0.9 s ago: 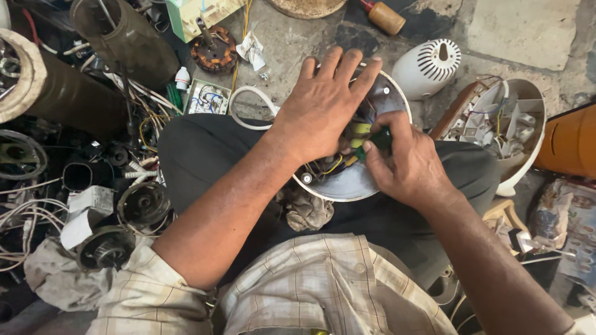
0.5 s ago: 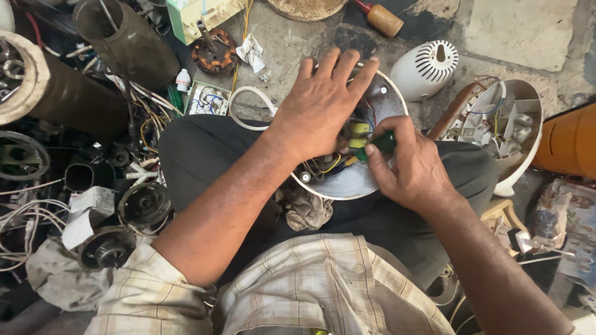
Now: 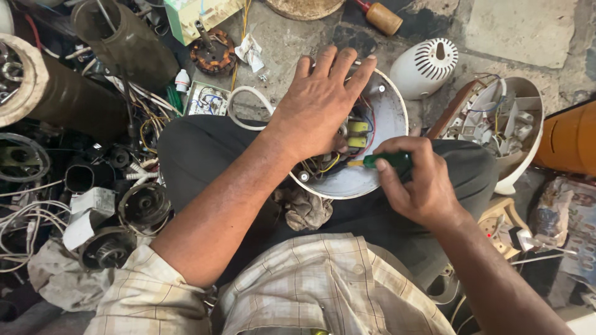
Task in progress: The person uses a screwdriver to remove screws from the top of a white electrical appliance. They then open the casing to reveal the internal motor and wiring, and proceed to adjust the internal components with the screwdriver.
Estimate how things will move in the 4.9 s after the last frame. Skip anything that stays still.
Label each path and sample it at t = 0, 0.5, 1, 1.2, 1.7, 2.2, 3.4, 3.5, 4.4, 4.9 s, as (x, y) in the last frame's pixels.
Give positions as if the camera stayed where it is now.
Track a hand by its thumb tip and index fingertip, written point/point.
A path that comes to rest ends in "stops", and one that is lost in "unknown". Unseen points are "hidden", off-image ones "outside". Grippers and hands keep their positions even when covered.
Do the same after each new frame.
green-handled screwdriver: (379, 162) (364, 160) (371, 180) (372, 181) (378, 177) (385, 157) (377, 173) (375, 173) (379, 174) (383, 172)
right hand: (379, 161)/(394, 144) (357, 167)/(365, 148) (369, 188)/(384, 179) (368, 189)/(386, 180) (372, 188)/(395, 176) (379, 163)/(395, 142) (376, 180)/(397, 171) (376, 180)/(397, 172) (379, 178)/(401, 171) (382, 172)/(406, 160)

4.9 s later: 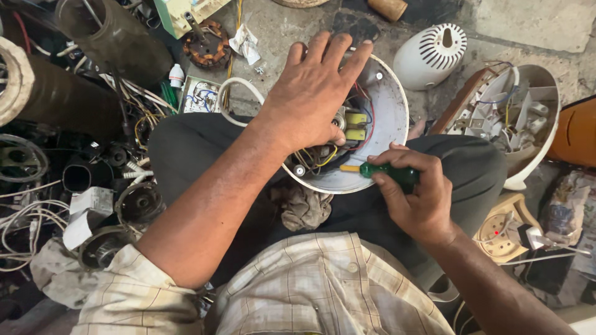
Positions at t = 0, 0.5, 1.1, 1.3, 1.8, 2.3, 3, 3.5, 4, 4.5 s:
green-handled screwdriver: (375, 171) (369, 158) (375, 169) (375, 171) (374, 160) (372, 169) (369, 174) (372, 155) (368, 168) (368, 178)
right hand: (374, 171)/(399, 159) (366, 161)/(380, 144) (375, 176)/(397, 171) (375, 176)/(396, 167) (370, 159)/(387, 143) (375, 172)/(395, 164) (367, 179)/(385, 175) (363, 157)/(376, 138) (369, 169)/(386, 159) (374, 175)/(389, 165)

